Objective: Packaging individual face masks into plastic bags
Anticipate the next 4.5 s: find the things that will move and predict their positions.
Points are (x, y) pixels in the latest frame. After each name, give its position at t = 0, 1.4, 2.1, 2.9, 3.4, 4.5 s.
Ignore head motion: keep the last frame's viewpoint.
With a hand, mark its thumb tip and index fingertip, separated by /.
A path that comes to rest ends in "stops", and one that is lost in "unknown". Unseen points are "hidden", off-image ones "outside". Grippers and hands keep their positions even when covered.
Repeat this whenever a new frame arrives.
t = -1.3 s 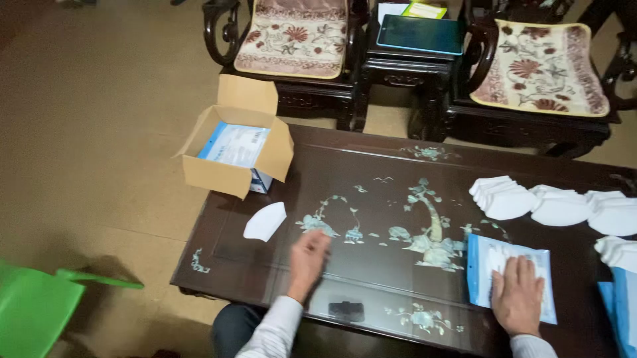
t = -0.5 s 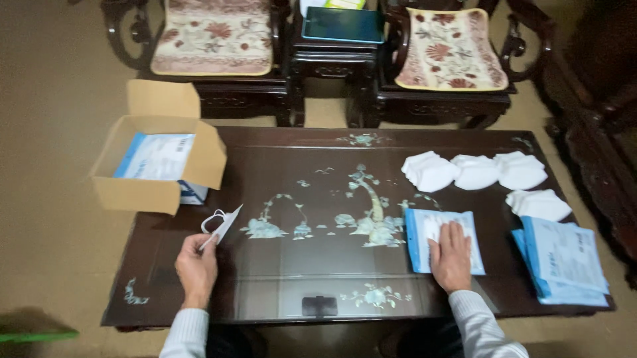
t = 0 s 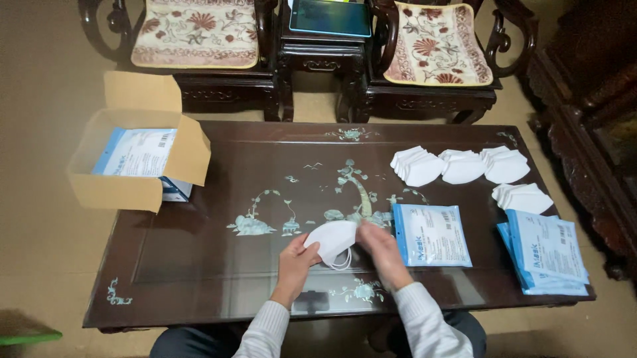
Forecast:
white folded face mask: (331, 240) (327, 255) (322, 244) (339, 252) (318, 249) hidden
blue and white plastic mask bag: (432, 236) (432, 236) (430, 235) (384, 238) (345, 245) (342, 245)
left hand: (317, 244)/(309, 234) (322, 253)/(321, 246) (318, 241)/(319, 237) (334, 246)/(340, 246) (306, 233)/(325, 236) (346, 235)/(337, 237)
right hand: (364, 230)/(356, 221) (344, 233)/(335, 238) (401, 229)/(411, 221) (371, 249)/(373, 249) (342, 250)/(348, 235) (344, 246)/(350, 222)

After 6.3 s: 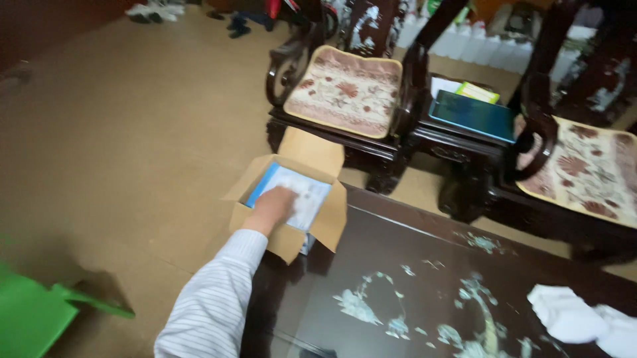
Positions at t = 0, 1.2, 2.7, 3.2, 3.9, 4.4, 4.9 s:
stack of white face masks: (565, 313) (545, 308) (308, 276) (311, 278) (316, 277) (319, 283) (319, 283)
white folded face mask: hidden hidden hidden hidden hidden (315, 279) outside
left hand: (290, 207)/(296, 192) (376, 324)/(372, 305) (307, 283)/(292, 271) (307, 286)/(289, 273) (307, 278)/(295, 262) (314, 282)/(309, 283) outside

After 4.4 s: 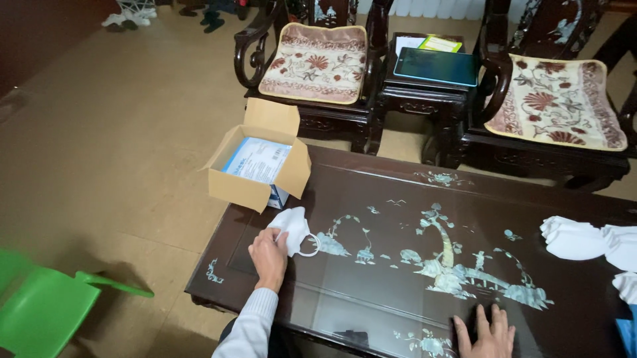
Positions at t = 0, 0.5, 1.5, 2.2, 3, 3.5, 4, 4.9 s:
white folded face mask: (286, 233) (407, 298) (408, 270) (388, 286) (394, 288) (398, 290) (400, 291) (389, 293)
blue and white plastic mask bag: outside outside outside outside outside (553, 299) (499, 301) (418, 288)
left hand: (285, 235)/(281, 237) (390, 293)/(384, 293) (398, 282)/(399, 280) (387, 281)/(387, 277) (396, 283)/(392, 281) (396, 282)/(399, 281) (399, 283)/(400, 283) (387, 287)/(383, 289)
right hand: (456, 321)/(480, 306) (424, 294)/(422, 277) (410, 286)/(408, 287) (441, 288)/(440, 287) outside (529, 324)/(535, 311) (462, 301)/(474, 294) (396, 305)/(399, 296)

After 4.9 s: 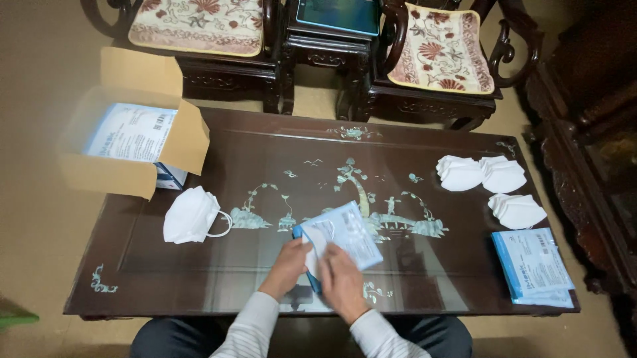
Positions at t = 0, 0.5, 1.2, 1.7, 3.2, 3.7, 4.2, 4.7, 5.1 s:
blue and white plastic mask bag: (340, 242) (337, 242) (341, 240) (340, 243) (417, 233) stops
white folded face mask: hidden hidden hidden hidden (190, 216) (189, 214) (312, 231) (317, 226) (317, 226)
left hand: (311, 247)/(308, 250) (338, 241)/(340, 234) (328, 241)/(328, 244) (306, 235)/(305, 238) (196, 224)/(166, 218) (190, 221)/(184, 222) (300, 232)/(303, 226) (312, 235)/(312, 237) (311, 241)/(314, 238)
right hand: (321, 263)/(323, 253) (341, 242)/(347, 219) (336, 244)/(341, 220) (324, 248)/(332, 225) (406, 234)/(415, 218) (406, 236)/(423, 220) (320, 240)/(316, 246) (324, 236)/(326, 240) (323, 242)/(324, 242)

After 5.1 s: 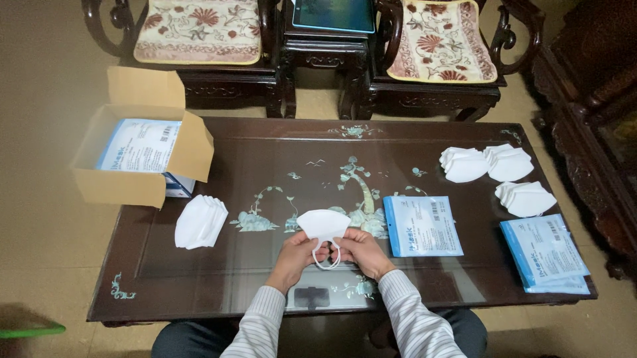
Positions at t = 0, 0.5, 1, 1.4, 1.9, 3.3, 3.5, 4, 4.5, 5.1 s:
blue and white plastic mask bag: (422, 226) (422, 226) (421, 225) (424, 226) (364, 228) (352, 235) (353, 234) (353, 234) (354, 237) (403, 227)
white folded face mask: (323, 225) (323, 239) (319, 237) (321, 239) (331, 249) hidden hidden hidden hidden hidden
left hand: (319, 239)/(322, 237) (286, 219)/(316, 220) (320, 232)/(319, 230) (321, 233)/(321, 232) (338, 243)/(336, 247) (341, 238)/(339, 242) (341, 239)/(341, 244) (337, 239)/(327, 250) (336, 239)/(323, 251) (300, 240)/(299, 233)
right hand: (331, 239)/(331, 239) (337, 233)/(340, 228) (398, 224)/(411, 214) (399, 230)/(405, 230) (356, 242)/(357, 243) (350, 239)/(356, 216) (350, 239)/(356, 216) (349, 240)/(352, 217) (344, 241)/(346, 220) (398, 232)/(406, 216)

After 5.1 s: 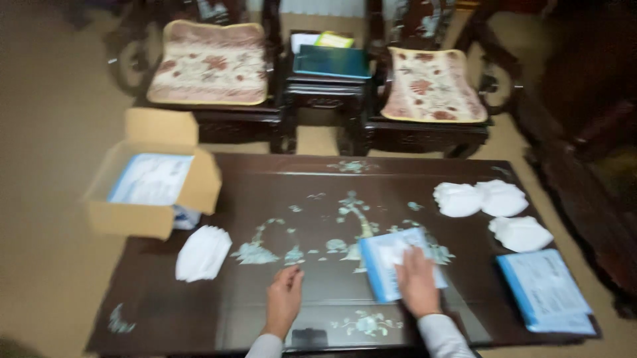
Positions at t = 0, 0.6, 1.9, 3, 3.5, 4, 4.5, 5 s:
blue and white plastic mask bag: (401, 263) (412, 265) (412, 265) (412, 265) (410, 263) (411, 264) (364, 270) (346, 274)
white folded face mask: hidden (199, 256) (322, 257) (319, 279) (317, 275) (320, 277) (331, 281) (328, 279)
left hand: (300, 275)/(299, 267) (199, 265)/(172, 258) (310, 264)/(315, 265) (300, 259)/(314, 258) (318, 267)/(314, 266) (317, 269)/(317, 267) (330, 277)/(327, 285) (320, 260)/(335, 263)
right hand: (397, 267)/(404, 251) (411, 264)/(418, 250) (331, 266)/(331, 273) (331, 274)/(332, 267) (387, 262)/(394, 250) (389, 271)/(394, 272) (347, 284)/(351, 281) (349, 274)/(357, 250)

